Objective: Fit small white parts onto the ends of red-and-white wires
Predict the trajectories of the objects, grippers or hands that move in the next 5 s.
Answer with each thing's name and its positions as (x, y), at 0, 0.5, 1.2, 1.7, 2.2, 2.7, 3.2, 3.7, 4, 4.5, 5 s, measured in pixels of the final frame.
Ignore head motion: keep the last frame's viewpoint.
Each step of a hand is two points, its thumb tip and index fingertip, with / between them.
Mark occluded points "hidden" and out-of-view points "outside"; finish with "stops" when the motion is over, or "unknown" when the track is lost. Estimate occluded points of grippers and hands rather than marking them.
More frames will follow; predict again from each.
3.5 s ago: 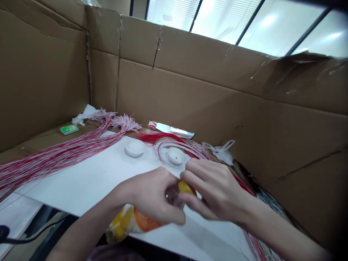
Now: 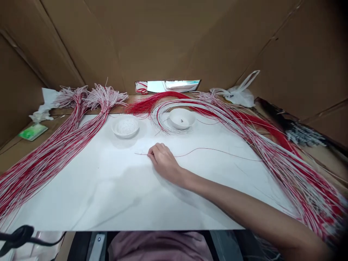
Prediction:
single thin red wire: (200, 148) (209, 149) (208, 138) (205, 139) (205, 138) (205, 137) (206, 136) (205, 137) stops
right hand: (150, 154)/(150, 157) (161, 148)/(159, 151) (160, 153)/(157, 155) (160, 155)/(157, 158) (158, 157)/(154, 159) (159, 155)/(157, 157) (159, 154)/(159, 156) (159, 160)/(159, 161) (159, 161)/(159, 162) stops

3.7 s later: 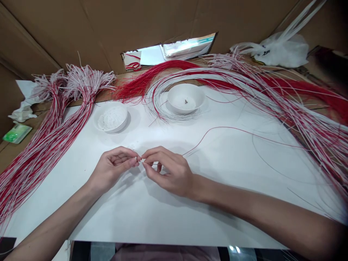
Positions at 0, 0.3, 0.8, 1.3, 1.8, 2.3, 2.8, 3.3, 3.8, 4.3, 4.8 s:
left hand: (137, 160)/(136, 157) (138, 162)/(137, 159) (138, 162)/(138, 160) (139, 164)/(140, 161) (139, 164)/(140, 162) (137, 165)/(140, 163) (136, 162)/(139, 160) (131, 156)/(134, 156) (136, 148)/(137, 142) (137, 141)/(139, 140) (136, 150)/(136, 148)
right hand: (148, 164)/(146, 167) (148, 165)/(146, 168) (147, 165)/(145, 169) (147, 166)/(144, 170) (147, 166)/(145, 170) (147, 167)/(144, 169) (146, 163)/(141, 164) (155, 157)/(148, 158) (150, 151)/(147, 154) stops

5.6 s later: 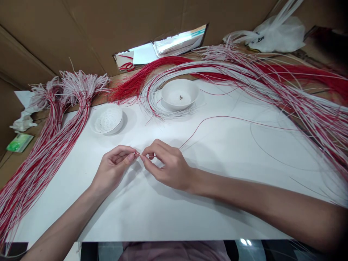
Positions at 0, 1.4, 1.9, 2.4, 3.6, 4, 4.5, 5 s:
single thin red wire: (207, 118) (208, 118) (208, 118) (207, 118) (204, 118) (202, 119) (199, 117) (200, 116)
left hand: (135, 155)/(135, 152) (136, 157)/(136, 154) (135, 157)/(135, 153) (136, 157)/(136, 155) (134, 159)/(139, 158) (135, 163)/(138, 159) (130, 160)/(134, 157) (116, 146)/(118, 142)
right hand: (146, 156)/(144, 160) (146, 157)/(145, 161) (146, 158)/(144, 162) (146, 159)/(144, 163) (143, 158)/(141, 158) (142, 160)/(139, 159) (154, 155)/(144, 157) (145, 155)/(142, 158)

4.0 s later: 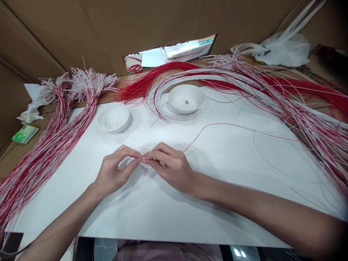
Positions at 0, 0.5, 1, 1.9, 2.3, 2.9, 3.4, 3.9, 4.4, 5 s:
left hand: (139, 162)/(143, 158) (135, 159)/(139, 157) (121, 144)/(123, 140) (120, 147)/(126, 146) (126, 147)/(128, 147) (138, 156)/(137, 154) (139, 157)/(139, 155) (140, 159)/(140, 154) (141, 160)/(139, 151) (140, 160)/(138, 151)
right hand: (147, 160)/(144, 159) (158, 156)/(148, 157) (149, 155)/(146, 158) (149, 156)/(147, 158) (149, 156)/(146, 158) (149, 158)/(145, 160) stops

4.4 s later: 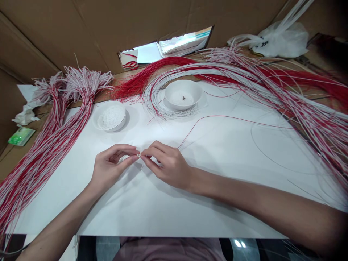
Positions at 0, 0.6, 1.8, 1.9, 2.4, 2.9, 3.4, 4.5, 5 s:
left hand: (138, 158)/(135, 149) (137, 158)/(135, 150) (134, 158)/(132, 148) (132, 156)/(129, 146) (128, 149)/(129, 140) (126, 143)/(131, 141) (128, 146)/(129, 144) (136, 153)/(136, 151) (136, 154)/(136, 152)
right hand: (145, 157)/(142, 157) (145, 157)/(142, 158) (147, 156)/(143, 157) (152, 153)/(147, 155) (147, 153)/(143, 157) (145, 154)/(144, 157) stops

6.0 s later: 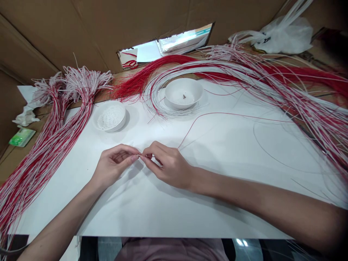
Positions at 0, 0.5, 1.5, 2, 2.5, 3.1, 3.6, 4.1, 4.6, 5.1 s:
left hand: (139, 157)/(138, 154) (138, 155)/(140, 155) (135, 150)/(136, 147) (148, 154)/(153, 151) (138, 151)/(138, 150) (137, 150)/(136, 149) (136, 151)/(135, 149) (137, 153)/(136, 150) stops
right hand: (146, 158)/(144, 160) (145, 155)/(143, 157) (147, 148)/(144, 150) (150, 144)/(148, 146) (148, 148)/(146, 150) (147, 153)/(145, 156) stops

